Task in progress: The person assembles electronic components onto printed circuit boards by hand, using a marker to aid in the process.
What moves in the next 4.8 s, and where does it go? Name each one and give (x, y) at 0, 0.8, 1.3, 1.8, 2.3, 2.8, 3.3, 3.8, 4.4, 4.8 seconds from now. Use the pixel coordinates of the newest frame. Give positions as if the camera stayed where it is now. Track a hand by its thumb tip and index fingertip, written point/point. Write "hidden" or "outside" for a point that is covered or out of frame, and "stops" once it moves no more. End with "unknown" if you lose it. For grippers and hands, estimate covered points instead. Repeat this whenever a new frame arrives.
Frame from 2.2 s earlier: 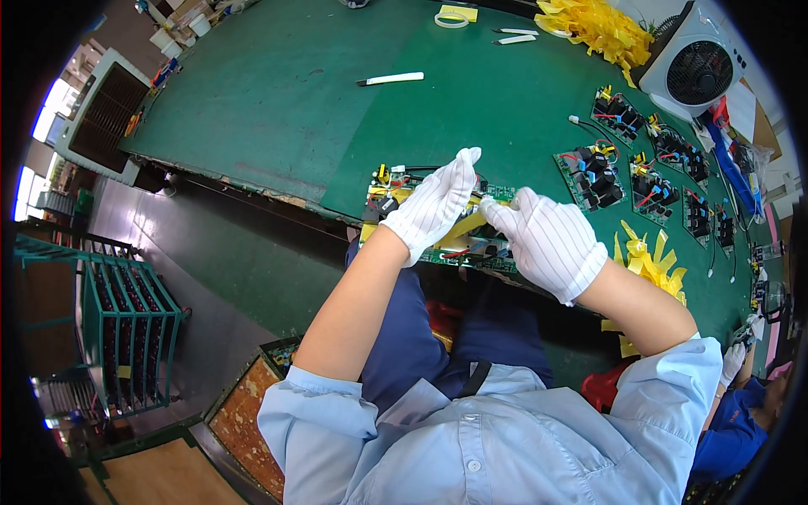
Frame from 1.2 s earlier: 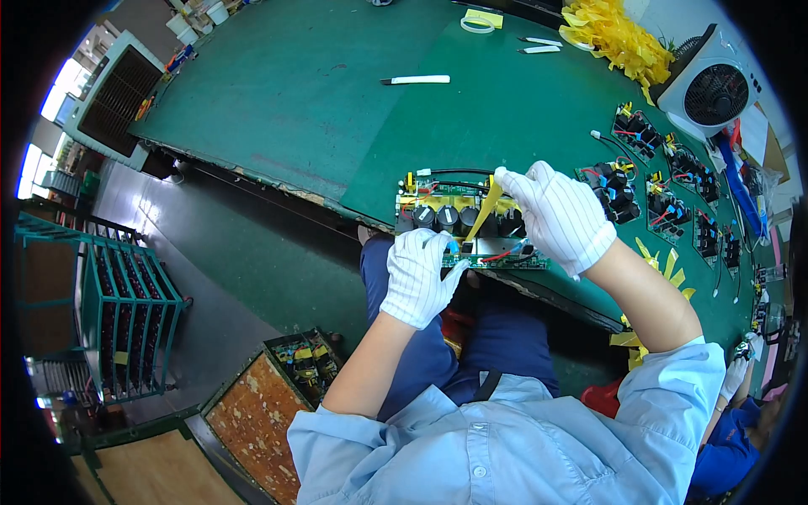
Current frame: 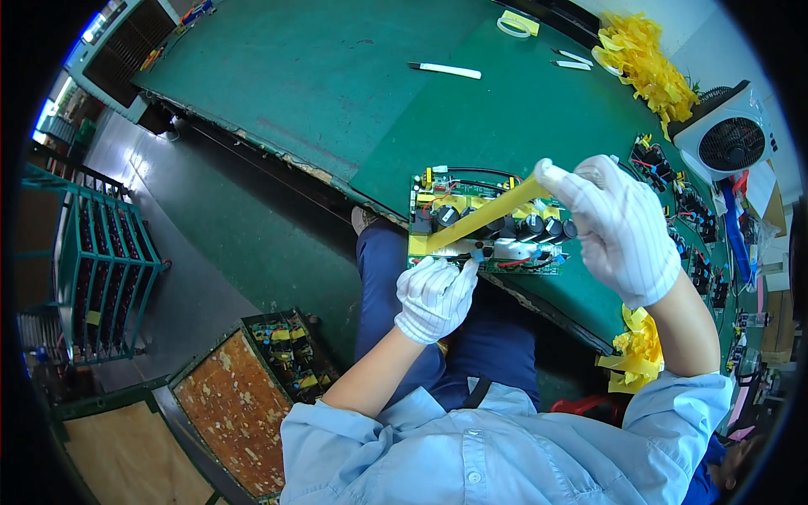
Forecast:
long yellow tape strip: (482, 217) (509, 234) (521, 269) (551, 322) (676, 263) (653, 339) hidden hidden hidden hidden
small metal blade: hidden hidden hidden hidden hidden hidden hidden (578, 386) (570, 326) (589, 303)
left hand: (466, 274)/(471, 267) (480, 309)/(493, 295) (473, 303)/(488, 287) (471, 310)/(482, 297) (466, 313)/(487, 296) (456, 307)/(474, 294) (424, 295)/(412, 265) (454, 285)/(439, 231) (454, 289)/(452, 239) (466, 297)/(454, 264)
right hand: (581, 216)/(539, 165) (613, 224)/(585, 172) (630, 274)/(610, 247) (661, 348)/(673, 339) (706, 319)/(714, 289) (652, 381)/(663, 358) (621, 390)/(655, 366) (556, 386)/(598, 357) (550, 327)/(575, 289) (579, 303)/(598, 271)

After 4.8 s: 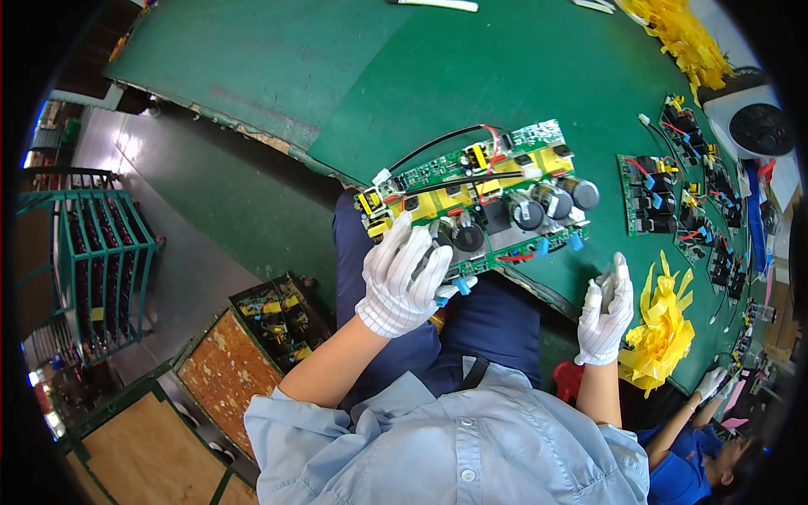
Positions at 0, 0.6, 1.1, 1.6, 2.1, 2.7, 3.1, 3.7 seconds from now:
long green circuit board: (473, 206) (470, 217) (471, 216) (467, 219) (472, 204) (524, 187) stops
small metal blade: (606, 289) (610, 291) (610, 291) (608, 289) (601, 270) (563, 143) (546, 125) (546, 133)
left hand: (462, 276)/(445, 244) (457, 277)/(464, 251) (475, 292)/(459, 250) (474, 304)/(458, 253) (443, 255)/(473, 199) (483, 161)/(490, 80) (512, 139)/(472, 93) (513, 137)/(451, 112)
right hand: (594, 286)/(620, 253) (599, 288)/(621, 256) (600, 287)/(620, 255) (595, 285)/(617, 253) (587, 268)/(616, 239) (546, 164)/(567, 154) (528, 145)/(562, 136) (523, 148)/(560, 148)

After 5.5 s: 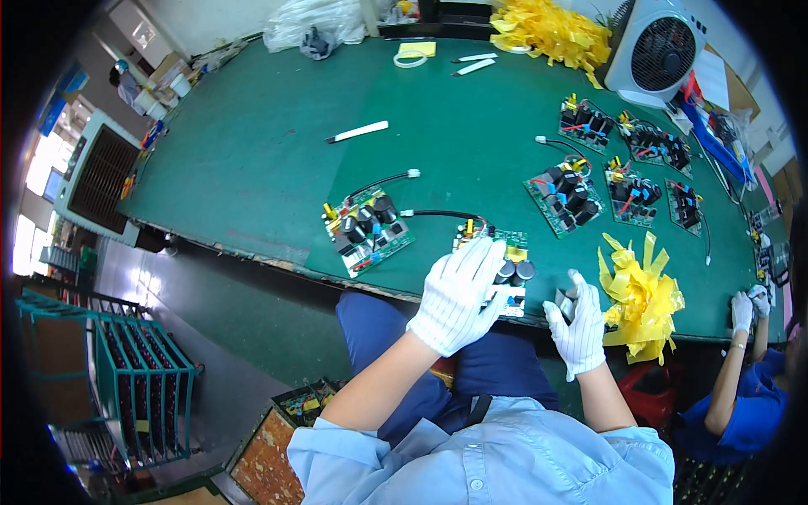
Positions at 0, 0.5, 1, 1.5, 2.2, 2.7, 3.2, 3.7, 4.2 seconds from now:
small green circuit board: (490, 271) (464, 277) (463, 282) (467, 282) (472, 285) (467, 282) (462, 281) (469, 281) (462, 279)
small metal blade: (564, 302) (527, 298) (494, 306) (495, 302) (497, 285) (496, 271) (478, 262) (500, 273) hidden
short yellow tape strip: (515, 254) (515, 254) (515, 254) (515, 254) hidden hidden (481, 265) (523, 257) (659, 305)
left hand: (500, 293)/(499, 247) (463, 294)/(478, 280) (483, 250)/(468, 252) (487, 248)/(474, 253) (482, 248)/(481, 230) (478, 222)/(467, 190) (460, 218)/(444, 192) (453, 219)/(434, 190) (443, 221)/(430, 192)
right hand: (551, 305)/(572, 272) (529, 311)/(538, 290) (504, 319)/(506, 303) (506, 314)/(508, 300) (512, 306)/(494, 279) (515, 295)/(499, 270) (502, 284)/(483, 261) (530, 304)/(508, 277) (651, 338)/(653, 311)

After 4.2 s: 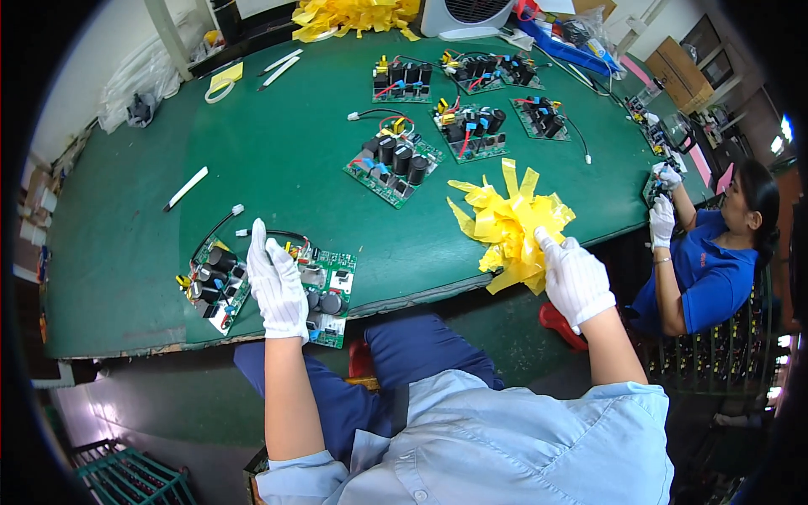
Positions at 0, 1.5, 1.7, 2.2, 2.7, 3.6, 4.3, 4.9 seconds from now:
small green circuit board: (316, 293) (326, 289) (327, 281) (407, 240) (567, 155) (577, 186) stops
small green circuit board: (220, 285) (220, 285) (220, 285) (220, 285) (221, 278) (289, 288) (299, 291) (302, 293)
small metal blade: hidden hidden hidden hidden hidden (433, 272) (348, 272) (348, 298)
left hand: (274, 245)/(257, 222) (245, 325)/(217, 323) (247, 320)/(221, 317) (234, 328)/(216, 324) (234, 291)/(207, 276) (312, 320)/(291, 295) (348, 315)/(323, 279) (329, 312)/(320, 285)
right hand: (552, 261)/(542, 233) (355, 310)/(348, 276) (368, 307)/(351, 278) (449, 279)/(440, 246) (585, 183)/(592, 166) (443, 286)/(440, 253) (364, 277)/(357, 263) (366, 306)/(365, 291)

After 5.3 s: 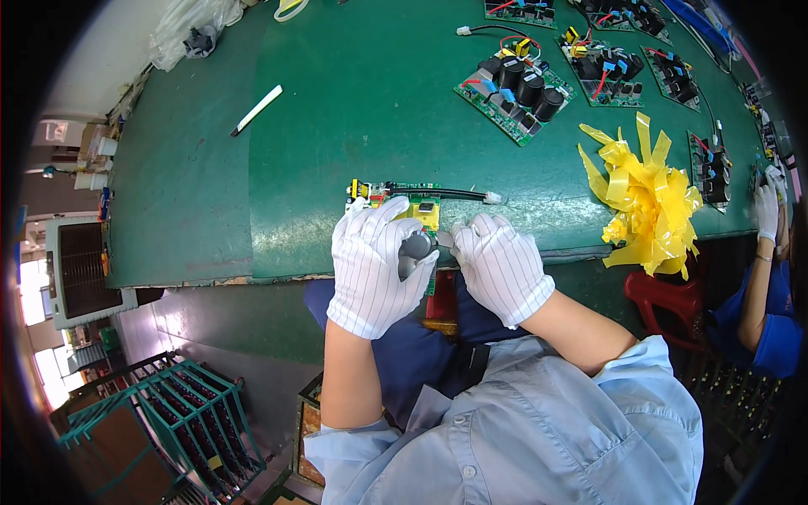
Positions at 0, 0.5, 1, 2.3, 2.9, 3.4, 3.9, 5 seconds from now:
short yellow tape strip: (420, 213) (420, 213) (420, 213) (420, 213) (420, 213) (421, 209) (405, 214) (664, 191)
left hand: (422, 255)/(415, 222) (425, 250)/(412, 219) (425, 249)/(413, 222) (420, 258)/(408, 227) (428, 257)/(416, 229) (430, 252)/(416, 222) (425, 236)/(371, 180) (420, 239)/(391, 188)
right hand: (464, 254)/(466, 235) (457, 235)/(456, 218) (463, 241)/(465, 229) (464, 240)/(456, 220) (466, 239)/(463, 224) (458, 232)/(430, 211) (447, 224)/(421, 201) (671, 233)/(665, 188)

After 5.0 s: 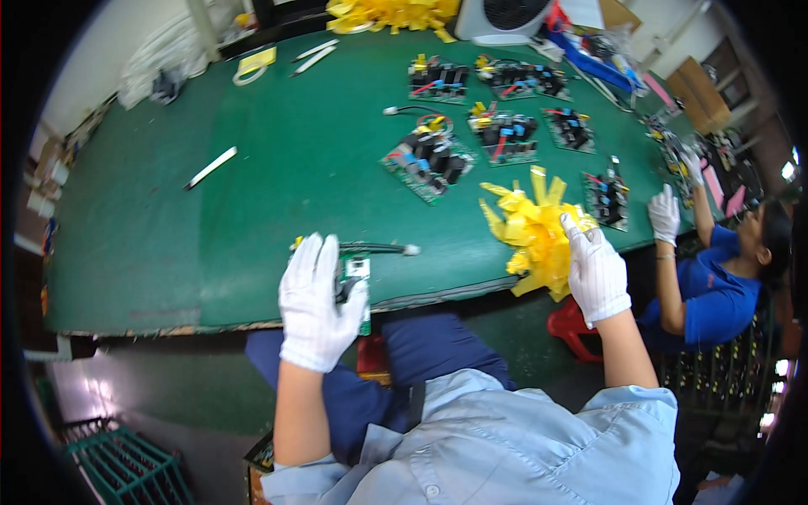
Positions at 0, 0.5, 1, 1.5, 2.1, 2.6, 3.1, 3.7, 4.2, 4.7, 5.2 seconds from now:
small green circuit board: (335, 287) (326, 282) (346, 296) (374, 264) (379, 274) (379, 274) (379, 274) (379, 273) (381, 274) (384, 270) (533, 200)
small metal blade: hidden hidden hidden (469, 293) (478, 257) (480, 327) (477, 307) (455, 297) hidden hidden hidden
short yellow tape strip: (559, 221) (568, 240) hidden hidden hidden hidden hidden hidden hidden hidden hidden
left hand: (355, 287)/(331, 242) (338, 294)/(329, 276) (291, 294)/(314, 276) (398, 265)/(383, 240) (294, 255)/(295, 247) (275, 268)/(282, 263) (272, 274)/(283, 267) (282, 271)/(290, 263) (290, 263)/(295, 256) (290, 255)/(294, 247) (275, 250)/(284, 246)
right hand: (573, 255)/(562, 220) (564, 275)/(566, 236) (453, 309)/(450, 278) (438, 301)/(444, 250) (457, 259)/(456, 238) (459, 328)/(453, 315) (453, 312)/(446, 288) (437, 302)/(434, 281) (443, 289)/(441, 267) (416, 263)/(403, 240) (556, 221)/(562, 193)

